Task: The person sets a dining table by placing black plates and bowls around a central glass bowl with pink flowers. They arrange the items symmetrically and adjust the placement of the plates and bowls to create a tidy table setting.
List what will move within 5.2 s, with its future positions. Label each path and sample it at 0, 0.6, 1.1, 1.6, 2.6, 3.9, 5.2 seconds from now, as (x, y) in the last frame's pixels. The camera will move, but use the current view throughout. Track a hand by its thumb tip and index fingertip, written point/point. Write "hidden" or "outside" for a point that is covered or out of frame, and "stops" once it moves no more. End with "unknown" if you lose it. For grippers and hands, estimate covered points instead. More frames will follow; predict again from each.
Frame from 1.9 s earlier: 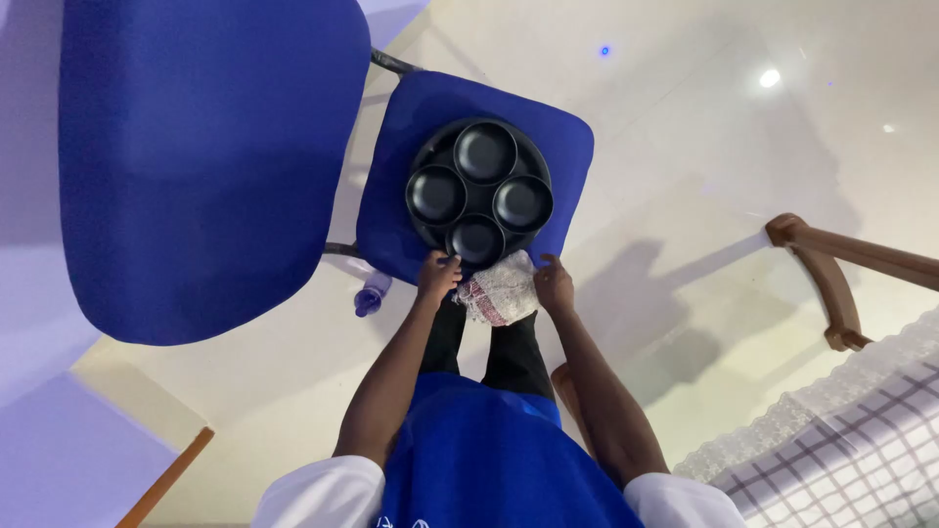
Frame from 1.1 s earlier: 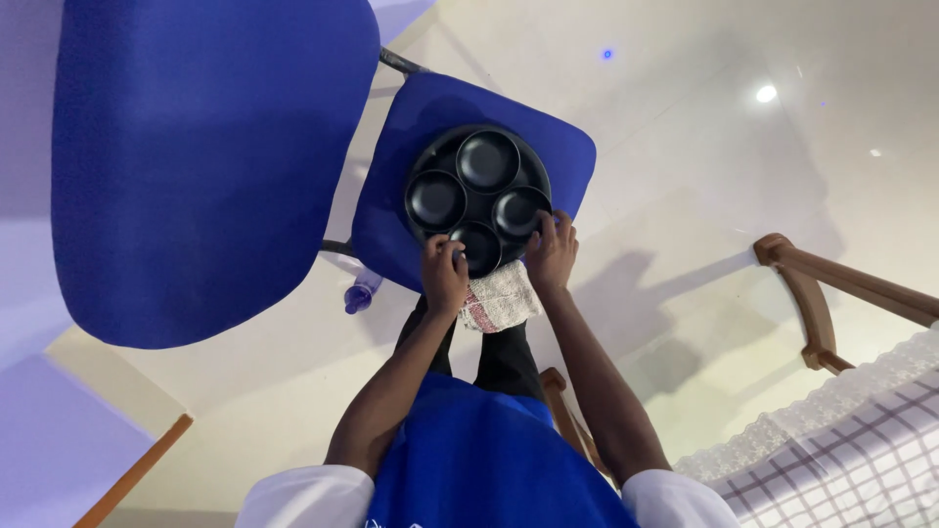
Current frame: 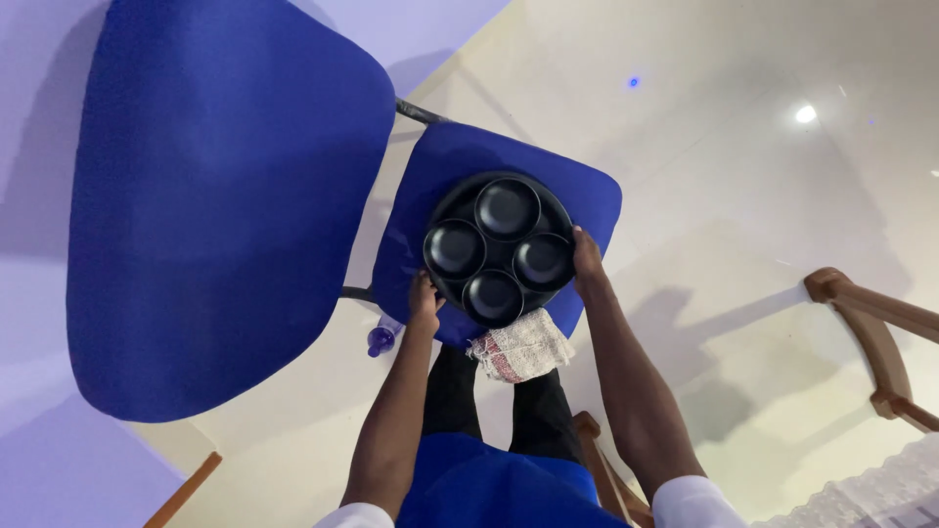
small black bowl: (508, 208) (511, 219) (579, 271) (707, 518) outside outside outside
small black bowl: (455, 249) (452, 258) (487, 283) (612, 450) outside outside outside
small black bowl: (543, 261) (542, 277) (584, 343) outside outside outside outside
small black bowl: (493, 298) (489, 315) (504, 370) outside outside outside outside
large black plate: (499, 249) (499, 261) (538, 313) (626, 503) outside outside outside
left hand: (424, 268)/(429, 267) (435, 279)/(430, 269) (453, 313)/(449, 291) (569, 484)/(578, 456) outside outside outside
right hand: (578, 224)/(561, 222) (583, 240)/(569, 239) (646, 335)/(618, 320) outside outside outside outside

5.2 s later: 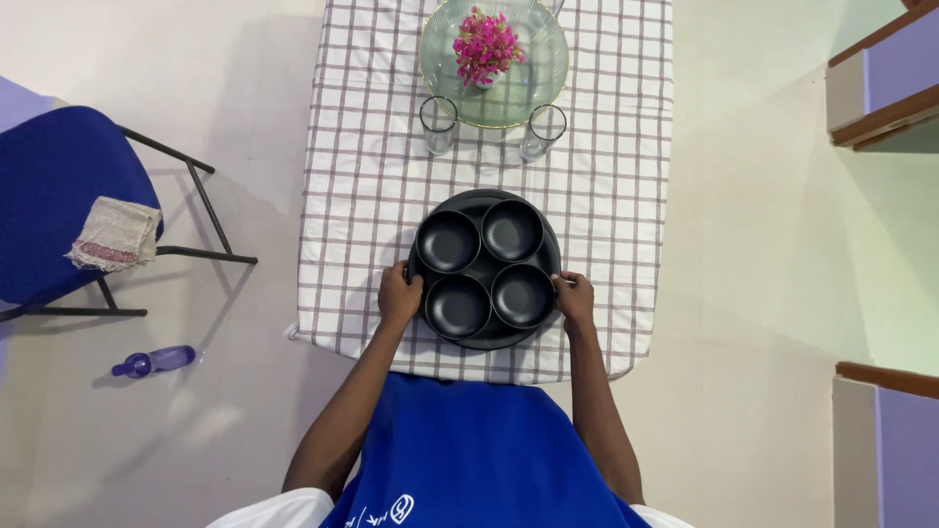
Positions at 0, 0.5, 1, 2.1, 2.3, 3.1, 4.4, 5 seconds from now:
small black bowl: (512, 230) (513, 254) (530, 273) (570, 230) (572, 224) (574, 216) (582, 178) (588, 180)
small black bowl: (448, 242) (448, 268) (464, 281) (518, 258) (519, 251) stops
small black bowl: (522, 295) (525, 319) (538, 340) (608, 287) (610, 280) (610, 273) (597, 277) (592, 282)
small black bowl: (458, 305) (461, 334) (471, 346) (549, 315) (552, 310) (550, 301) (537, 307) (533, 311)
large black plate: (484, 274) (487, 305) (498, 322) (564, 288) (562, 282) (560, 278) (552, 273) (550, 277)
left hand: (418, 275)/(408, 263) (420, 305)/(410, 297) (432, 318)/(423, 309) (505, 305)/(480, 300) (507, 299)/(480, 293) (507, 296)/(475, 270) (493, 291)/(468, 266) (491, 291)/(467, 265)
right hand: (553, 275)/(559, 274) (554, 298)/(553, 304) (568, 322)/(564, 329) (626, 264)/(616, 261) (625, 263)/(614, 256) (621, 252)/(611, 251) (616, 180)/(618, 184) (619, 198)/(616, 212)

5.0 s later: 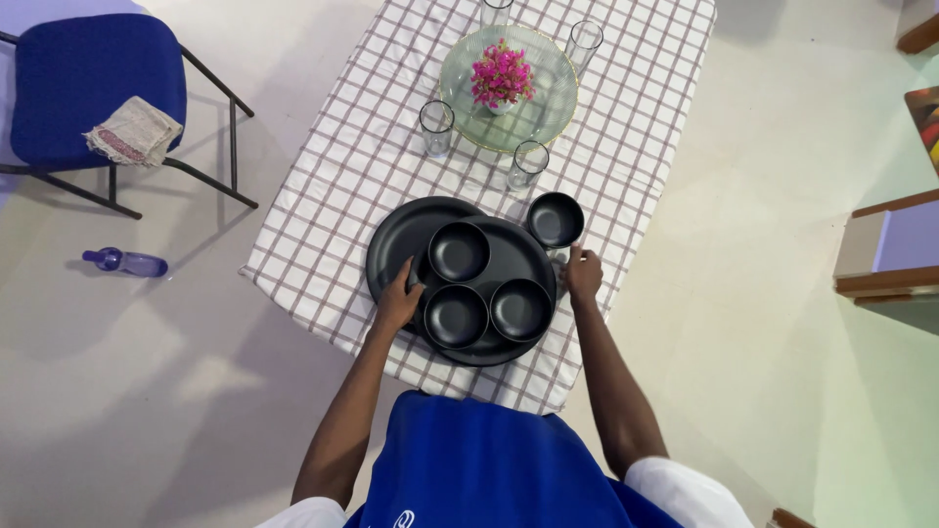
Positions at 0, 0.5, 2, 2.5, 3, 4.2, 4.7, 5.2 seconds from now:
small black bowl: (459, 251) (454, 259) (638, 243) (627, 153) (608, 149) stops
small black bowl: (519, 309) (516, 316) (694, 243) (680, 148) (649, 139) (619, 70) (613, 63) (613, 63)
small black bowl: (455, 317) (449, 324) (664, 292) (656, 198) (645, 189) (652, 180) stops
large black plate: (483, 290) (481, 300) (671, 256) (661, 165) (640, 153) stops
left hand: (422, 283)/(410, 253) (421, 294)/(408, 265) (642, 300)/(612, 287) (637, 206)/(606, 193) (631, 199)/(609, 198) (630, 197)/(619, 204) stops
right hand: (575, 243)/(571, 257) (549, 281)/(540, 293) (699, 202)/(693, 217) (679, 103)/(674, 120) (643, 97)/(642, 100) (644, 48)/(646, 58) (658, 85)/(651, 87) (660, 104)/(658, 99)

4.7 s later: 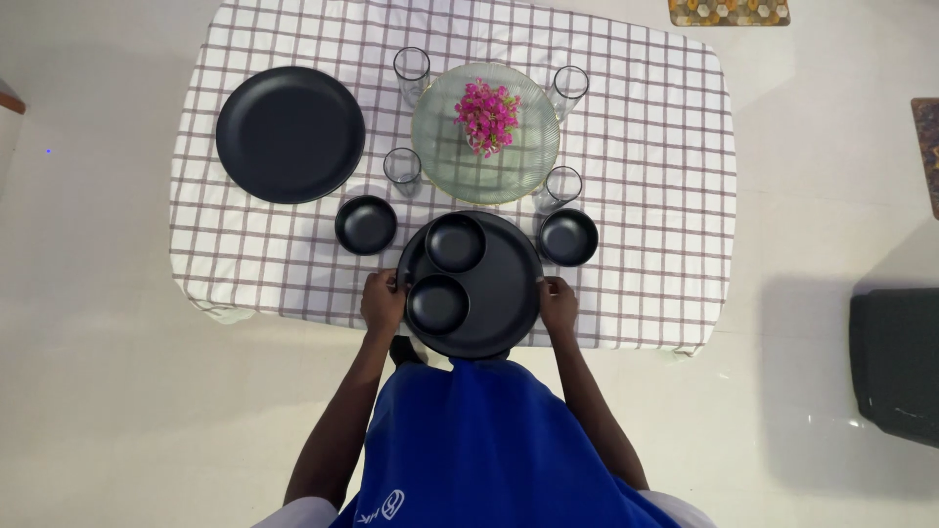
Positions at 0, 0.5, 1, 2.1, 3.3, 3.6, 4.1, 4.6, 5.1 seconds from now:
small black bowl: (455, 242) (457, 248) (455, 289) (576, 378) (680, 239) (669, 206) (648, 174) (630, 179) (636, 175)
small black bowl: (437, 304) (438, 309) (451, 353) (575, 442) (696, 291) (701, 248) (691, 202) (674, 199) (681, 191)
large black plate: (469, 283) (471, 291) (482, 329) (599, 415) (708, 261) (704, 216) (680, 174) (660, 168) (673, 156)
left hand: (406, 283)/(399, 274) (400, 283)/(398, 279) (409, 332)/(403, 330) (535, 430)/(523, 423) (661, 292)/(653, 298) (672, 263)/(666, 269) (673, 231)/(662, 234) (672, 224)/(657, 231) (682, 215)/(671, 228)
right hand: (543, 276)/(547, 277) (535, 294)/(545, 294) (545, 313)/(550, 307) (660, 395)/(659, 384) (759, 227)/(754, 222) (739, 167)/(731, 160) (702, 115)/(691, 107) (659, 110)/(645, 104) (674, 98)/(663, 83)

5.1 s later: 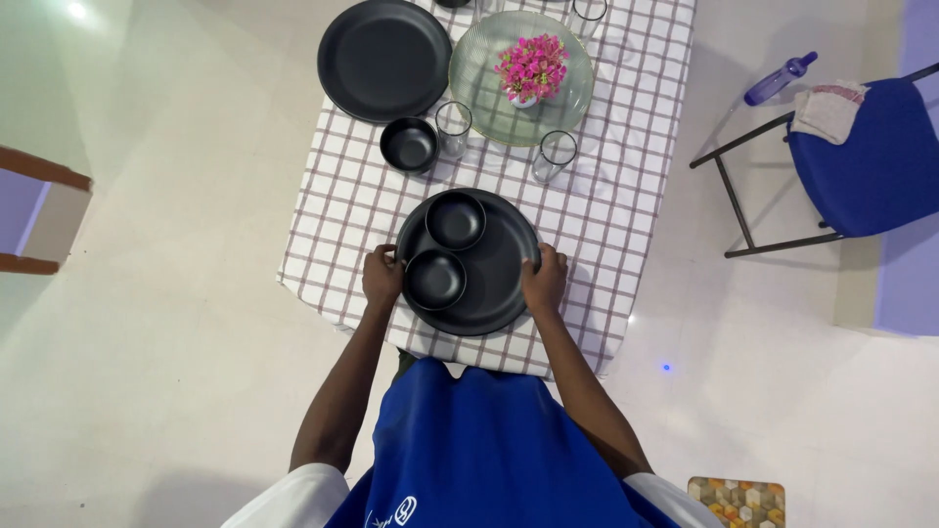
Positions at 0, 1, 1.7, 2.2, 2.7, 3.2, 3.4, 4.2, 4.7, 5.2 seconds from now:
small black bowl: (455, 220) (566, 213) stops
small black bowl: (434, 280) (434, 280) (431, 281) (443, 306) (483, 360) (600, 370) (663, 340) (694, 184) (660, 140) (669, 134)
large black plate: (468, 261) (466, 260) (464, 260) (478, 285) (513, 338) (623, 346) (686, 315) (695, 152) (647, 113) (650, 105)
left hand: (404, 262)/(392, 248) (401, 258)/(392, 247) (400, 268)/(390, 252) (405, 296)/(396, 282) (442, 354)/(428, 338) (562, 368)/(545, 352) (623, 335)/(606, 321) (662, 204)/(643, 202) (642, 168)/(625, 176) (653, 161)/(636, 171)
right hand: (526, 258)/(541, 243) (583, 230)/(586, 231) (522, 281)/(536, 278) (536, 300)/(546, 296) (574, 343)/(582, 335) (685, 348)/(689, 338) (748, 316)/(751, 307) (739, 120)/(738, 110) (666, 71)/(665, 58) (665, 66)/(662, 52)

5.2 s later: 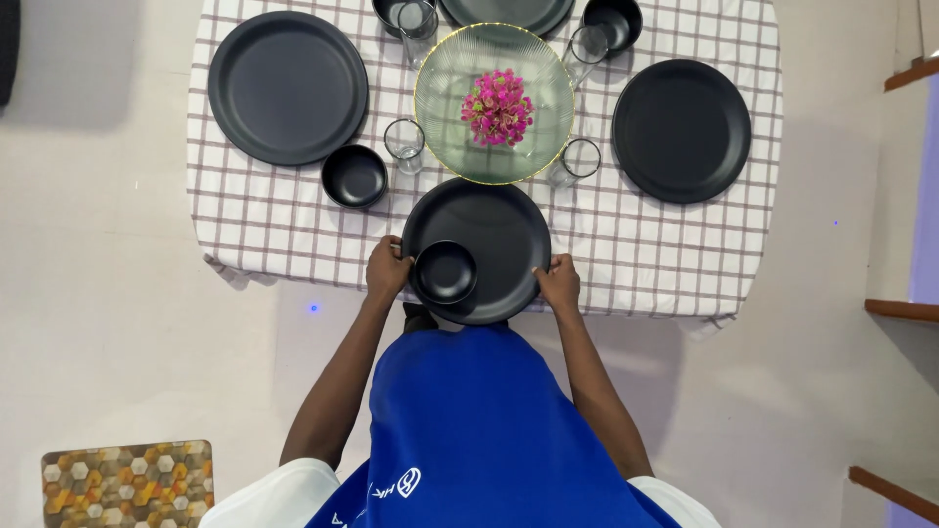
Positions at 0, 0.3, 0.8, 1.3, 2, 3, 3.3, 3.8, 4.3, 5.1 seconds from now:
glass bowl with pink flowers: (493, 104) (493, 104) (489, 104) (492, 105) (486, 103) (486, 103) (492, 105) (494, 103) (493, 100) (515, 81)
left hand: (411, 260)/(399, 245) (422, 227)/(407, 209) (459, 177)/(436, 149) (463, 182)/(434, 151) (418, 162)/(392, 112) (404, 171)/(389, 156) (440, 157)/(436, 154) (438, 152)/(441, 146) (445, 155)/(434, 151) (494, 117)/(491, 124)
right hand: (535, 269)/(552, 266) (530, 199)/(528, 207) (514, 177)/(506, 181) (517, 174)/(508, 180) (560, 174)/(595, 137) (567, 185)/(575, 184) (529, 165)/(516, 184) (525, 174)/(512, 187) (549, 152)/(545, 172) (587, 49)/(614, 4)

